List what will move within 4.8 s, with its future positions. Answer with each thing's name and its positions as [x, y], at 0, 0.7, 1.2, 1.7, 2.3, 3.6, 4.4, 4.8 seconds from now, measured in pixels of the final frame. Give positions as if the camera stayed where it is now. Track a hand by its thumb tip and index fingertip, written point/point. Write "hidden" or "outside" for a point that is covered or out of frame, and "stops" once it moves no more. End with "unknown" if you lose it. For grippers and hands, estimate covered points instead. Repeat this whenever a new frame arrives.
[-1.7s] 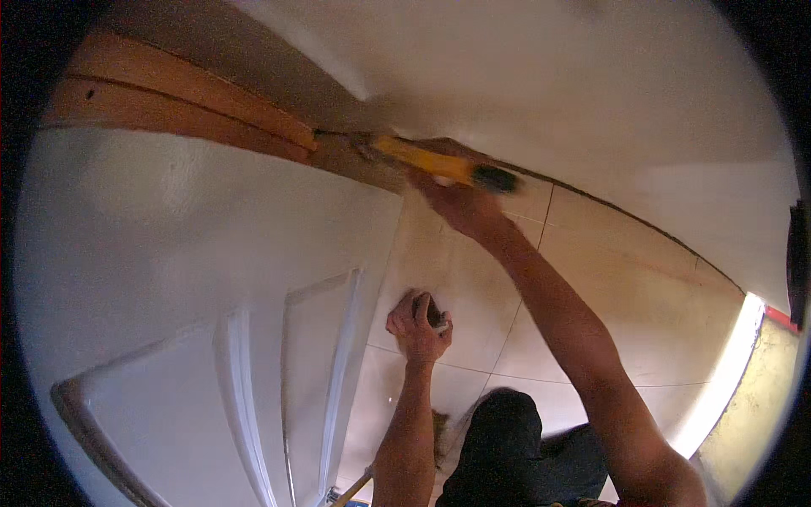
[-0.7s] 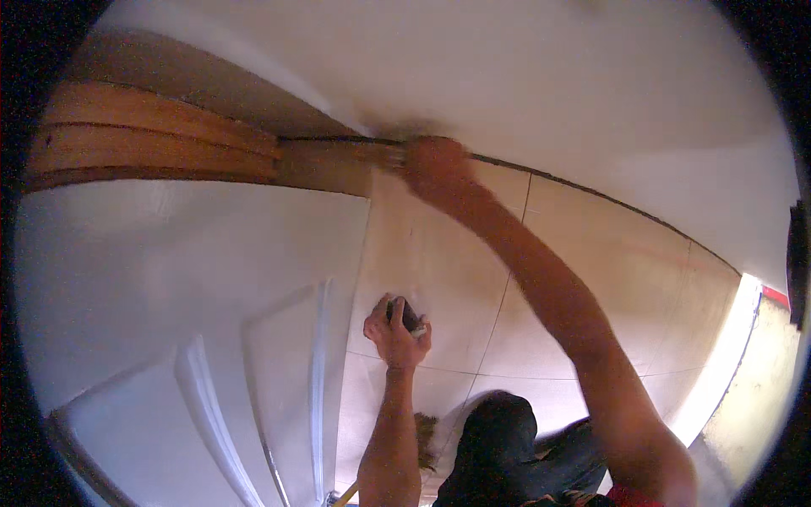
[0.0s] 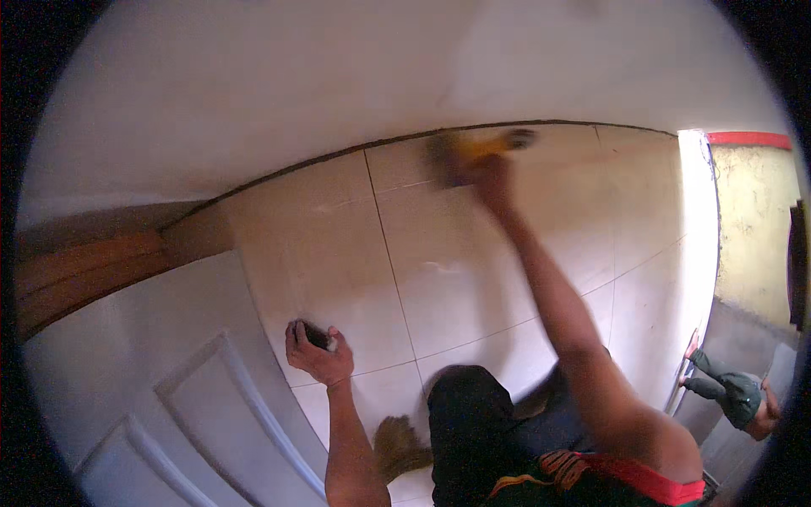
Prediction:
yellow-handled paintbrush: [471, 152] [511, 176] [472, 168] [457, 188] [610, 165] [514, 279] stops
wide metal scraper: [316, 336] [302, 347] [299, 346] [299, 343] [323, 335] [572, 185] [563, 160] [564, 154]
left hand: [330, 328]/[300, 325] [317, 339]/[285, 337] [314, 337]/[281, 335] [315, 335]/[279, 332] [334, 330]/[310, 316] [503, 223]/[451, 178] unknown
right hand: [461, 163]/[470, 167] [503, 173]/[504, 168] [466, 172]/[461, 155] [437, 203]/[431, 174] [604, 165]/[601, 151] [578, 182]/[577, 191] [569, 156]/[568, 172] [570, 150]/[568, 166]

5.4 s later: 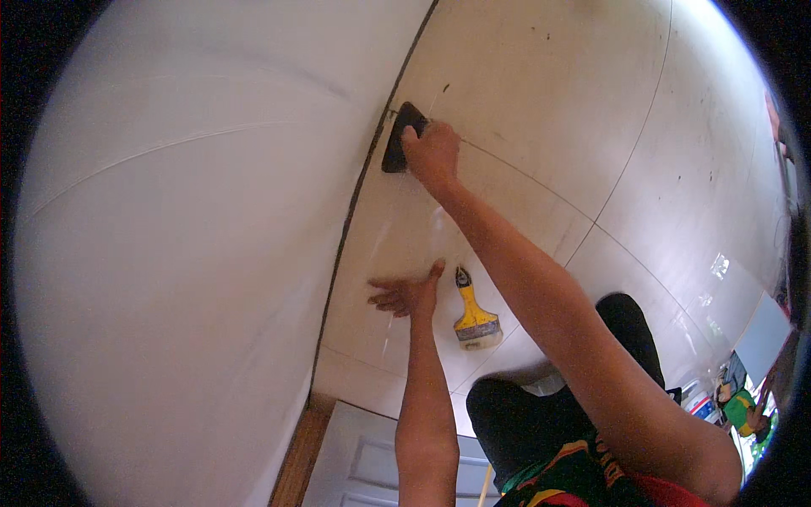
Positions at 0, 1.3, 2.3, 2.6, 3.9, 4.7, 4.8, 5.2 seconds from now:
wide metal scraper: [404, 137] [396, 137] [399, 137] [400, 130] [566, 55] [648, 235] [651, 250] [609, 239]
left hand: [441, 264]/[369, 286] [440, 267]/[368, 289] [443, 266]/[370, 287] [443, 264]/[371, 285] [438, 266]/[366, 285] [640, 227]/[630, 225] [652, 199]/[639, 204] [593, 186]/[536, 133]
right hand: [405, 128]/[425, 138] [398, 129]/[415, 145] [402, 125]/[422, 141] [402, 121]/[422, 133] [580, 74]/[579, 67] [661, 233]/[653, 215] [659, 249]/[654, 230] [617, 241]/[620, 219]

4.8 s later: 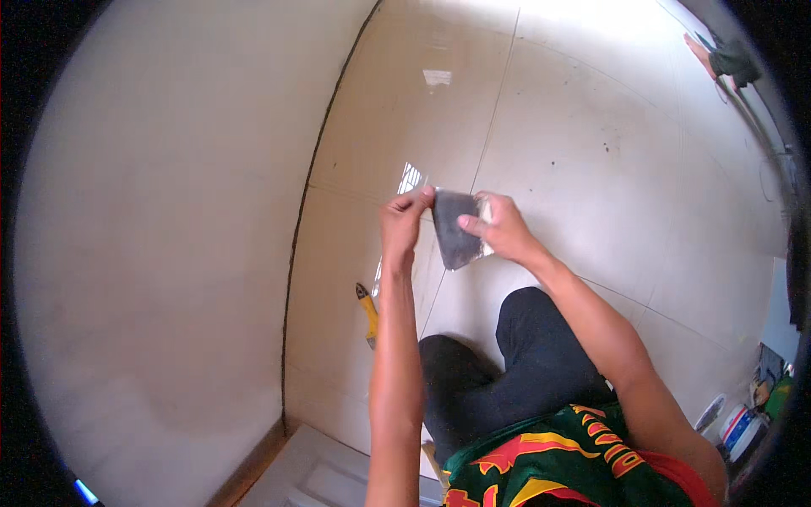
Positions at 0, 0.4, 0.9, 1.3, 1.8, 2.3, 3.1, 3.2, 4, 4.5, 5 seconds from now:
yellow-handled paintbrush: [371, 319] [371, 319] [377, 322] [343, 262] [362, 118] [345, 200] [376, 270] [375, 268] [327, 318] [384, 158] [416, 158]
wide metal scraper: [460, 228] [446, 239] [347, 369] [350, 364] [382, 392] [375, 366] [298, 316] [302, 313] [388, 390] [380, 389] [375, 413]
left hand: [423, 185]/[430, 196] [393, 200]/[351, 182] [350, 357]/[342, 357] [360, 360]/[341, 359] [393, 389]/[376, 384] [388, 366]/[370, 358] [294, 313]/[301, 295] [290, 311]/[299, 291] [375, 377]/[385, 378] [360, 386]/[375, 377] [357, 407]/[370, 400]
right hand: [459, 222]/[464, 212] [450, 238]/[459, 222] [379, 340]/[386, 307] [334, 268]/[342, 257] [351, 131]/[360, 129] [345, 211]/[351, 201] [370, 286]/[374, 280] [372, 277]/[377, 270] [330, 323]/[328, 316] [378, 177]/[385, 168] [408, 175]/[423, 166]

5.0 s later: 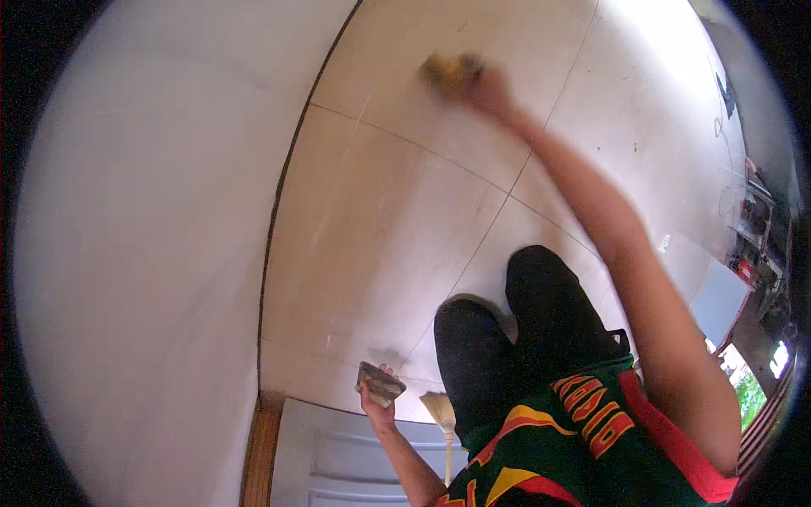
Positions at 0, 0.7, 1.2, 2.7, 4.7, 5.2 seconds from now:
yellow-handled paintbrush: [450, 71] [495, 33] [522, 206] [573, 199] [597, 182] [588, 199]
wide metal scraper: [380, 383] [381, 347] [415, 240] [442, 170] [459, 95] [453, 87]
left hand: [361, 383]/[366, 366] [348, 356]/[372, 305] [387, 235]/[408, 196] [465, 191]/[440, 140] [474, 113]/[465, 75] [463, 102]/[453, 66]
right hand: [434, 91]/[452, 82] [498, 51]/[506, 42] [512, 218]/[499, 191] [568, 184]/[589, 190] [592, 171]/[592, 171] [583, 191]/[591, 192]

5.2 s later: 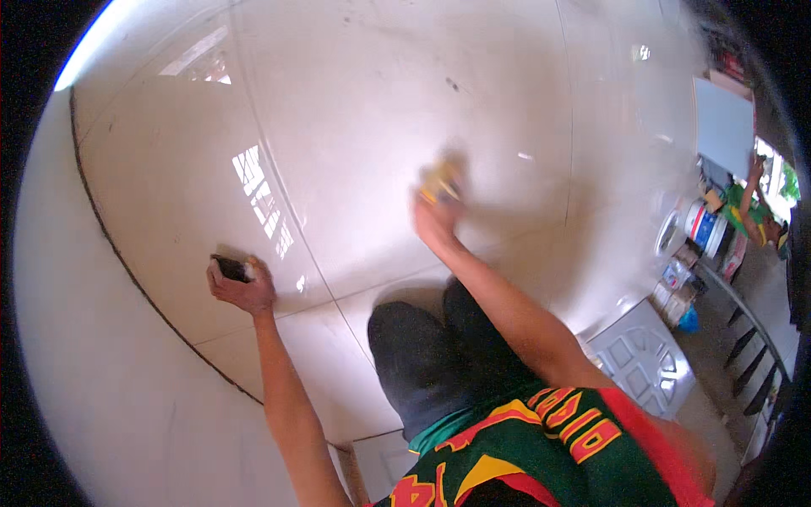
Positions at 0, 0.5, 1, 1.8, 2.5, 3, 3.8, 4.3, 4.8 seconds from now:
yellow-handled paintbrush: [441, 181] [575, 188] [559, 228] [524, 86] [364, 33] [246, 23] [280, 163] [409, 92] [418, 105]
wide metal scraper: [233, 267] [434, 213] [357, 124] [420, 122] [183, 283] [204, 259] [203, 263] [199, 271] [348, 202]
left hand: [252, 257]/[217, 260] [435, 217]/[432, 194] [386, 144]/[375, 131] [435, 137]/[427, 126] [197, 274]/[171, 280] [215, 255]/[186, 261] [217, 256]/[187, 265] [214, 252]/[187, 269] [306, 227]/[284, 210]
right hand: [425, 184]/[441, 165] [556, 182]/[552, 172] [557, 230]/[559, 217] [489, 79]/[490, 80] [339, 46]/[347, 37] [241, 57]/[261, 47] [290, 177]/[270, 167] [404, 103]/[420, 89] [362, 205]/[363, 203]

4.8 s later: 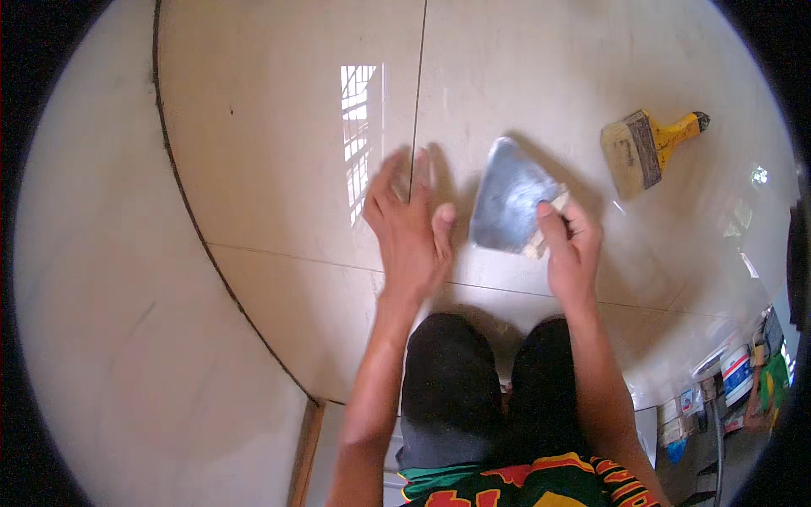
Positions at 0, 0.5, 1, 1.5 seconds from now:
wide metal scraper: [516, 199] [523, 191] [528, 187] [529, 186]
left hand: [456, 204]/[427, 160] [393, 102]/[368, 64] [444, 146]/[424, 101] [333, 50]/[322, 38]
right hand: [536, 215]/[530, 209] [550, 195]/[543, 188] [556, 189]/[552, 197] [557, 191]/[554, 202]

